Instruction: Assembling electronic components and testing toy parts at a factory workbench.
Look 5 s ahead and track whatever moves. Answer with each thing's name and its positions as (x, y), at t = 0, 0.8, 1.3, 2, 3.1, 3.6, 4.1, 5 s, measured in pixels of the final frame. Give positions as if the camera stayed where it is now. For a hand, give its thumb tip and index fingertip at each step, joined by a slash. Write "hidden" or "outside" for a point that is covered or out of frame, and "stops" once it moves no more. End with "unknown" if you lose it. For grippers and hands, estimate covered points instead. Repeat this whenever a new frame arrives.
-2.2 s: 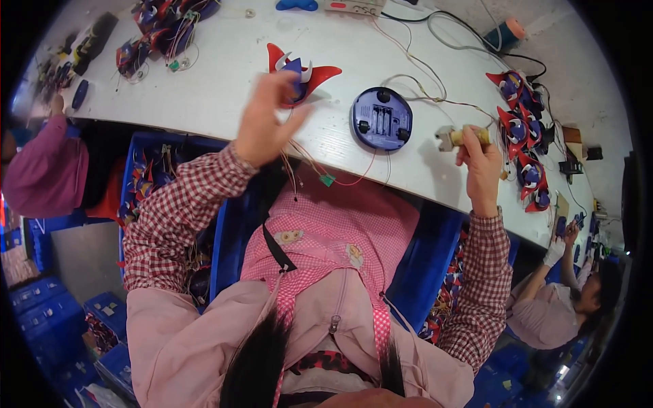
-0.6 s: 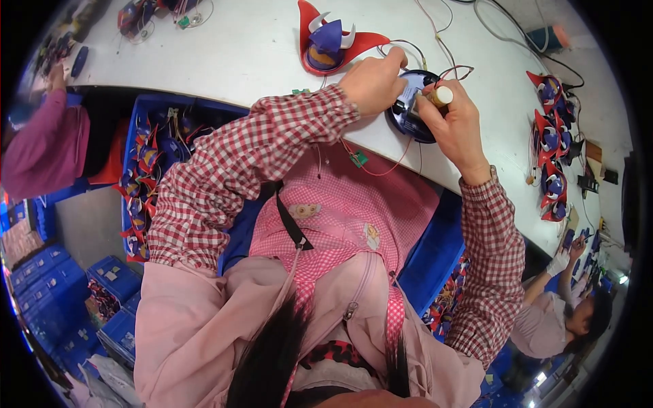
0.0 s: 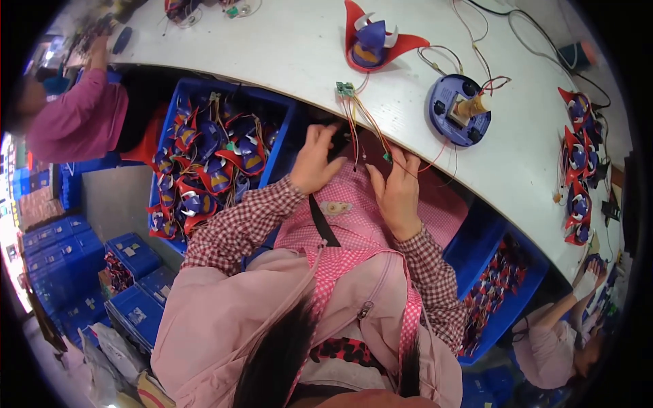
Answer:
left hand: (340, 154)/(337, 130) (335, 97)/(344, 83) (336, 103)/(344, 88) (344, 158)/(348, 148) (364, 169)/(363, 171) (367, 164)/(362, 171) (367, 166)/(359, 174) (363, 165)/(357, 171)
right hand: (374, 168)/(396, 144) (376, 166)/(370, 166) stops

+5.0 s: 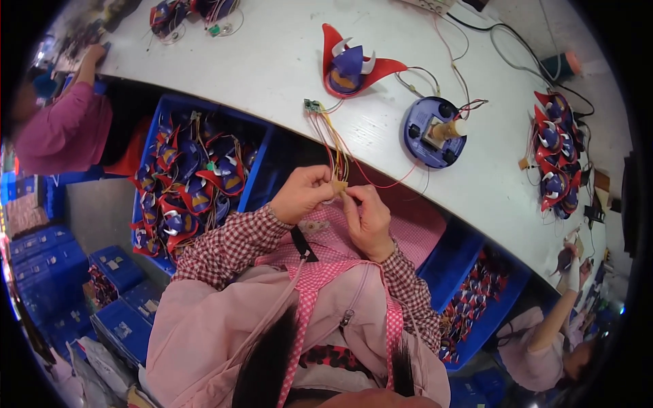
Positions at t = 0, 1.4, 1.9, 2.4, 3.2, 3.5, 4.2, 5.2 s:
purple horned toy head with red collar: (349, 68) (349, 68) (349, 68) (349, 68) (350, 66) (374, 75) (436, 108) (208, 97)
round purple toy base: (435, 133) (438, 133) (437, 120) (440, 125) (440, 125) (440, 125) (443, 138) (257, 100)
wired battery test probe: (445, 131) (442, 121) (444, 131) (502, 151) stops
small circuit boards with wires: (329, 138) (320, 128) (320, 128) (320, 128) (320, 131) (370, 142) (409, 162) (227, 176)
left hand: (342, 187)/(336, 192) (423, 171)/(425, 102) (430, 156)/(427, 90) (413, 168)/(411, 105) (358, 86)/(344, 52) (381, 86)/(373, 62) (436, 127)/(419, 87) (204, 103)/(222, 86)
right hand: (348, 196)/(351, 189) (437, 136)/(465, 113) (435, 123)/(442, 119) (506, 142)/(509, 142) (321, 132)/(320, 113) (386, 142)/(389, 127) (455, 108)/(460, 95) (390, 165)/(385, 161)

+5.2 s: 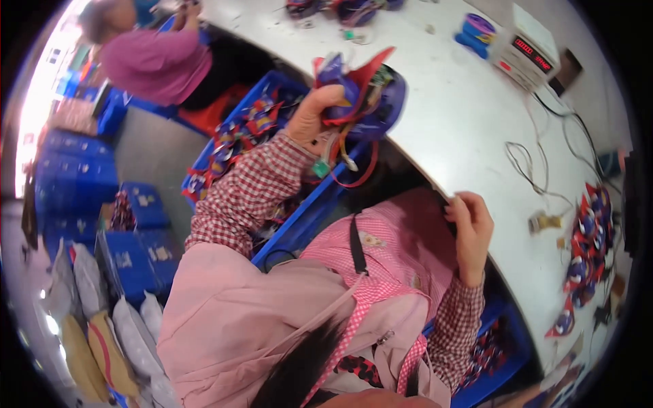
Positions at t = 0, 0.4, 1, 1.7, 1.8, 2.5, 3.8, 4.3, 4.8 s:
purple horned toy head with red collar: (339, 84) (195, 125) (290, 7) outside outside outside stops
round purple toy base: (377, 104) (220, 132) (308, 23) (300, 9) (313, 6) (288, 5) stops
small circuit boards with wires: (335, 153) (207, 171) (295, 48) (300, 27) (316, 24) (287, 23) hidden hidden hidden
purple horned toy head with red collar: hidden hidden hidden hidden hidden hidden (584, 228) (582, 204) (603, 182)
round purple toy base: hidden hidden hidden hidden hidden hidden hidden (573, 226) (572, 211)
small circuit boards with wires: hidden hidden hidden hidden hidden hidden (554, 235) (548, 205) (570, 211)
left hand: (333, 87)/(348, 81) (198, 128)/(202, 119) (300, 13)/(297, 11) (305, 4)/(277, 8) (310, 1)/(280, 12) (456, 109)/(454, 88) (577, 237)/(590, 205) (576, 218)/(580, 191) (601, 202)/(597, 174)
right hand: (458, 199)/(454, 196) (470, 190)/(468, 187) (463, 196)/(463, 198) (458, 198)/(459, 198) (462, 198)/(462, 199) (468, 178)/(467, 178) (593, 245)/(594, 244) (584, 219)/(584, 225) (581, 217)/(586, 219)

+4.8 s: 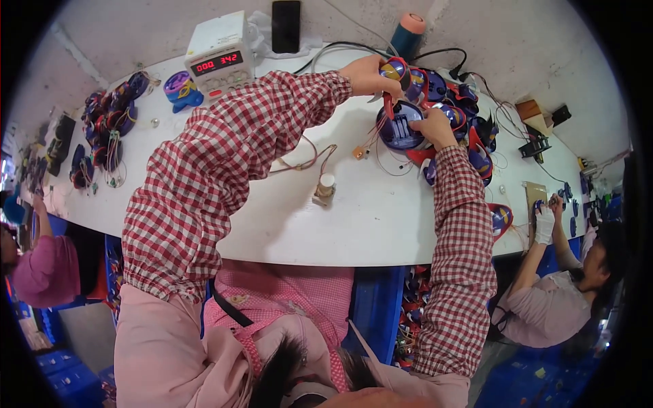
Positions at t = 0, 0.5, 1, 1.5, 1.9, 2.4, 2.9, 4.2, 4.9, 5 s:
wired battery test probe: (324, 190) (324, 190) (324, 190) (324, 190) (324, 190) (324, 190) (324, 185) (302, 192) (275, 225) (275, 225)
purple horned toy head with red collar: (394, 74) outside (236, 102) (178, 189) (193, 170) (177, 176) stops
round purple toy base: (401, 125) (487, 101) (543, 149) (303, 206) (296, 210) (287, 207) (289, 210) (299, 208) (277, 225) (277, 225)
small circuit boards with wires: (365, 146) (317, 93) (111, 316) (194, 237) (201, 209) (185, 218) hidden hidden (204, 212) (204, 212)
left hand: (401, 96)/(385, 73) (359, 23)/outside unknown
right hand: (413, 121)/(424, 115) (501, 106)/(500, 114) (549, 181)/(536, 142) (323, 207)/(333, 220) (305, 204)/(313, 216) (344, 210)/(363, 191) (318, 183)/(323, 176) (294, 199)/(298, 196) (212, 275)/(208, 262) (204, 267)/(201, 254)

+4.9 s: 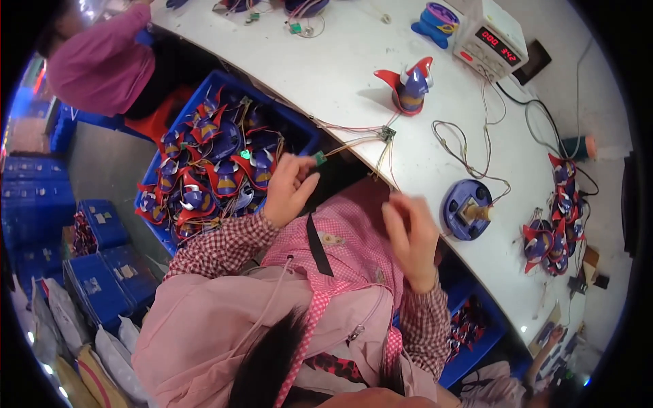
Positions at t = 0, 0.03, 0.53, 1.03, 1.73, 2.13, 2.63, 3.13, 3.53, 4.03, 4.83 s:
small circuit boards with wires: (384, 135) (384, 135) (384, 138) (383, 136) (391, 141) (387, 137) (393, 140) stops
left hand: (318, 182)/(313, 164) (319, 178)/(313, 156) (327, 174)/(329, 154) (317, 167)/(332, 166) (323, 175)/(332, 179) (331, 186)/(341, 175) (354, 189)/(361, 181) (352, 188)/(361, 181) (357, 186)/(364, 178) (359, 185)/(365, 180) (364, 189)/(369, 184)
right hand: (395, 210)/(402, 196) (394, 197)/(402, 183) (392, 134)/(398, 137) (374, 176)/(388, 157) (336, 194)/(343, 186) (358, 209)/(371, 192) (368, 195)/(363, 192) (376, 216)/(372, 216) (380, 215)/(378, 218) (389, 219)/(386, 221) (394, 217)/(388, 219)

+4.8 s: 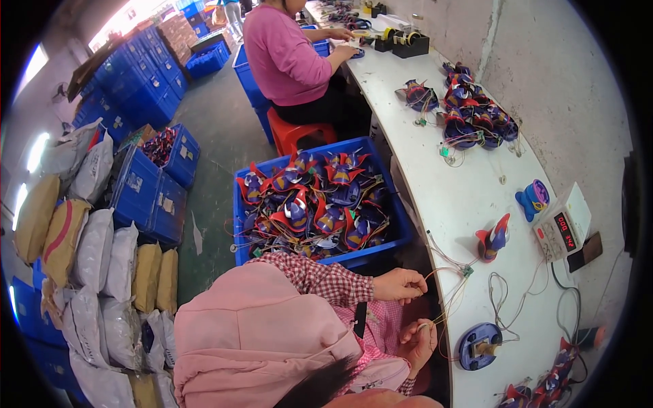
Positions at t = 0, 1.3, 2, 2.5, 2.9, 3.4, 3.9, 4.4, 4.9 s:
wired battery test probe: (487, 349) (487, 349) (487, 349) (487, 349) (489, 352) (507, 368) (512, 364) stops
purple horned toy head with red collar: (492, 241) (492, 241) (492, 241) (492, 241) (492, 241) (492, 241) (492, 242) (497, 246) (500, 324)
round purple toy base: (480, 346) (480, 346) (480, 346) (480, 346) (483, 349) (488, 345) (498, 340) (498, 340) (478, 350)
small circuit boards with wires: (463, 271) (465, 271) (462, 267) (461, 271) (461, 271) (461, 271) (461, 271) (466, 283) (462, 317)
left hand: (419, 294)/(424, 292) (411, 293)/(416, 296) (408, 291)/(414, 293) (448, 342)/(485, 312) (455, 367)/(500, 334) (460, 363)/(496, 331) (474, 261)/(480, 234) (490, 260)/(489, 247) (485, 342)/(489, 336)
right hand: (426, 324)/(421, 324) (410, 304)/(415, 303) (407, 303)/(411, 302) (382, 374)/(395, 355) (482, 342)/(491, 343) (516, 361)/(513, 364) (466, 311)/(486, 304) (460, 283)/(467, 285) (498, 353)/(506, 351)

